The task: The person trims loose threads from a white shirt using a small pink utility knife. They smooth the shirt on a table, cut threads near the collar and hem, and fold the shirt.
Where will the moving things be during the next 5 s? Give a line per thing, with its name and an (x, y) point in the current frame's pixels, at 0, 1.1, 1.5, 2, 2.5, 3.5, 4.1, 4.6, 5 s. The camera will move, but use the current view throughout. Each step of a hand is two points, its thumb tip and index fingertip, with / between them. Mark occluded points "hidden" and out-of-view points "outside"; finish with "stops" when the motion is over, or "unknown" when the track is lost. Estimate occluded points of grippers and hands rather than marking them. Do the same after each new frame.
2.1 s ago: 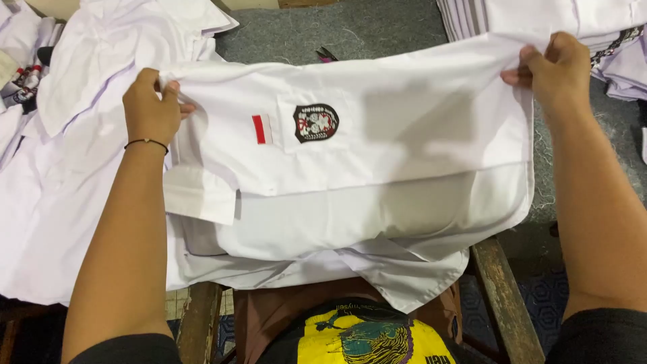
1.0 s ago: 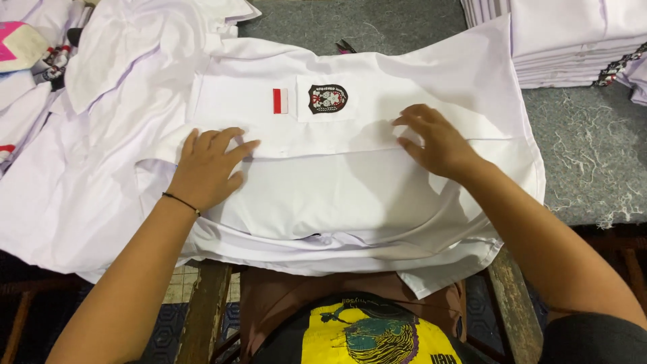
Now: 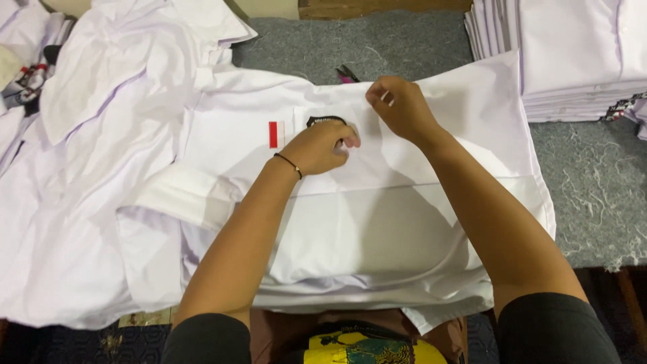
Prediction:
pink and black thread snips: (348, 76) (364, 45) (386, 77) (387, 123) (389, 124) (374, 136) (374, 136) (374, 138) (401, 97)
left hand: (346, 156)/(351, 146) (352, 155)/(351, 154) (348, 141)/(345, 142) (346, 143)/(349, 135) (354, 151)/(350, 151) (349, 136)/(346, 139) (348, 136)/(345, 137) (349, 133)/(345, 137) (333, 109)/(336, 115)
right hand: (373, 99)/(370, 96) (372, 47)/(374, 48) (394, 71)/(399, 76) (383, 127)/(376, 122) (384, 131)/(378, 125) (372, 139)/(369, 133) (372, 139)/(371, 132) (372, 140)/(371, 134) (395, 96)/(389, 93)

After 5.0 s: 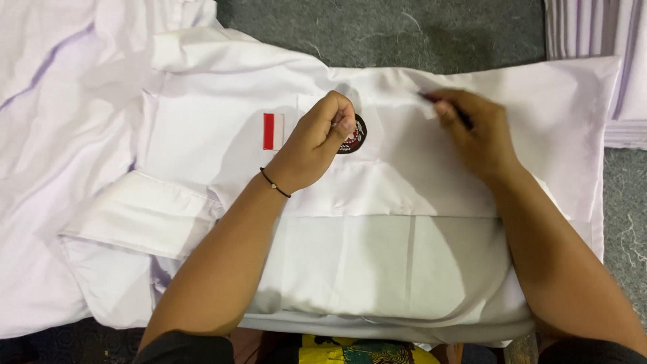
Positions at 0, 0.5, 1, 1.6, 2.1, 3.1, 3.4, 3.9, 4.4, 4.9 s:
pink and black thread snips: (445, 103) (442, 24) (446, 35) stops
left hand: (350, 118)/(353, 127) (334, 99)/(334, 102) (322, 63)/outside (209, 242)/(202, 198) (123, 319)/(105, 286) (310, 196)/(311, 173) (307, 206)/(310, 188) (303, 206)/(303, 199) (312, 220)/(321, 205) (322, 221)/(317, 171)
right hand: (437, 102)/(429, 95) (445, 50)/(445, 17) (457, 143)/(461, 113) (545, 260)/(557, 209) (572, 292)/(581, 258) (444, 274)/(453, 237) stops

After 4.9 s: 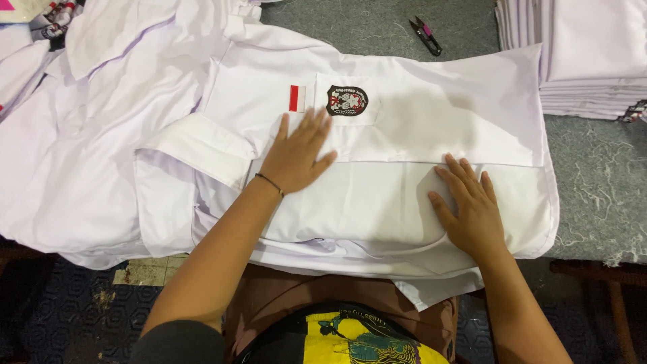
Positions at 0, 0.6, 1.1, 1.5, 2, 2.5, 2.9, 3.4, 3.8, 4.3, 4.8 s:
white shirt with badge and flag patch: (359, 167) (359, 167) (359, 167) (359, 167) (359, 167) (359, 167) (366, 165) (365, 132) (357, 104) (348, 109) (346, 123)
left hand: (335, 156)/(332, 119) (350, 201)/(346, 159) (357, 226)/(373, 202) (387, 323)/(410, 309) (363, 290)/(379, 271) (196, 108)/(195, 88) (231, 58)/(217, 46) outside outside (312, 159)/(320, 138) (251, 159)/(235, 161)
right hand: (432, 195)/(437, 171) (432, 195)/(437, 171) (436, 196)/(438, 167) (436, 196)/(439, 168) (434, 195)/(438, 173) (562, 125)/(569, 121) (510, 110)/(519, 114) outside/(594, 11) outside (415, 129)/(415, 114) (470, 179)/(465, 174)

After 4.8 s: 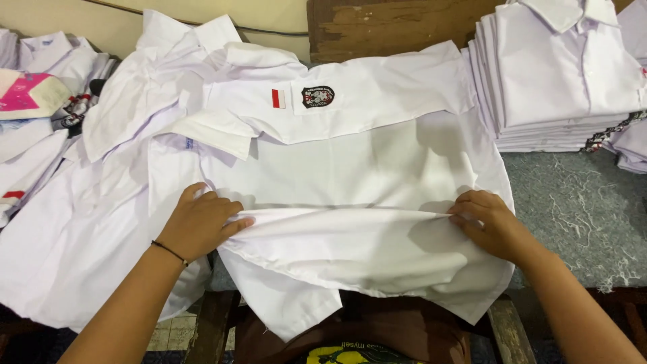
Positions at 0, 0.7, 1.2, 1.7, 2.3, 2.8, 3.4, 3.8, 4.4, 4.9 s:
white shirt with badge and flag patch: (334, 180) (337, 184) (342, 185) (343, 181) (349, 182) (352, 180) (322, 178) (312, 177) (310, 169) (312, 171)
left hand: (250, 221)/(235, 224) (244, 224)/(234, 224) (251, 219)/(218, 233) (310, 222)/(308, 205) (325, 217)/(319, 201) (326, 214)/(321, 196) (385, 138)/(386, 129) (374, 134)/(379, 130) (361, 122)/(366, 122) (369, 127)/(352, 122)
right hand: (455, 220)/(449, 215) (503, 209)/(518, 228) (519, 222)/(533, 234) (509, 167)/(512, 164) (505, 168)/(513, 171) (535, 161)/(536, 164) (435, 94)/(444, 78) (429, 71)/(441, 55) (403, 108)/(395, 106) (391, 89)/(402, 86)

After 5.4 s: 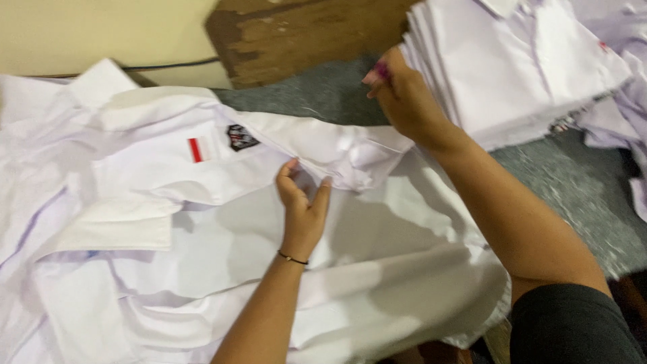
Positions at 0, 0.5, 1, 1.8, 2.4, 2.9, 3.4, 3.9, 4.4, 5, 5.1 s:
white shirt with badge and flag patch: (263, 233) (278, 230) stops
pink and black thread snips: (382, 73) (511, 157) (486, 199) (477, 194) (477, 194) (483, 197) (511, 197) (532, 188) (518, 192) (510, 204) (507, 210)
left hand: (326, 182)/(294, 162) (459, 210)/(453, 197) (457, 190)/(452, 189) (455, 192)/(453, 193) (454, 191)/(453, 193) (450, 180)/(448, 183) (492, 206)/(489, 204) (478, 190)/(476, 172) (453, 223)/(452, 213) (471, 195)/(467, 197) (468, 193)/(466, 194)
right hand: (378, 81)/(375, 75) (533, 151)/(514, 158) (502, 193)/(496, 221) (490, 187)/(488, 215) (489, 187)/(485, 210) (496, 191)/(483, 211) (478, 200)/(486, 199) (516, 182)/(520, 197) (508, 185)/(512, 189) (495, 194)/(500, 198) (488, 204)/(492, 200)

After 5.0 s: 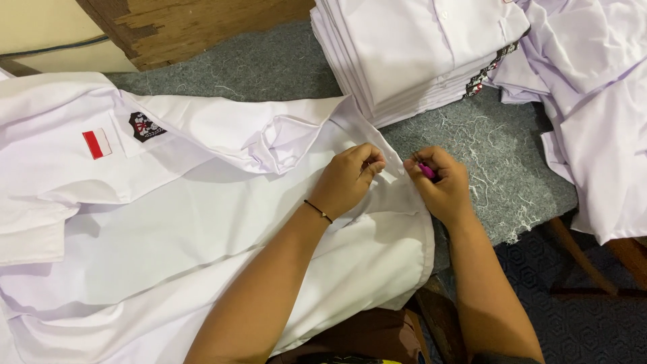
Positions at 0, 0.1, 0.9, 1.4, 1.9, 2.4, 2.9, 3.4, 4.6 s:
white shirt with badge and flag patch: (197, 222) (197, 222) (197, 222) (197, 222) (197, 222) (208, 227) (209, 232) (210, 228) (206, 249)
pink and black thread snips: (426, 169) (422, 175) (399, 175) (444, 148) (437, 147) stops
left hand: (384, 164)/(381, 166) (381, 162)/(380, 163) (372, 206)/(378, 161) (379, 198)/(381, 165) (349, 225)/(354, 187) (80, 325)/(67, 292) outside outside/(39, 343) outside
right hand: (408, 161)/(413, 163) (400, 171)/(404, 167) (395, 185)/(392, 169) (437, 154)/(448, 142) (404, 169)/(405, 165) (405, 182)/(417, 186) (409, 192)/(419, 204) (403, 182)/(419, 184) (370, 152)/(386, 160)

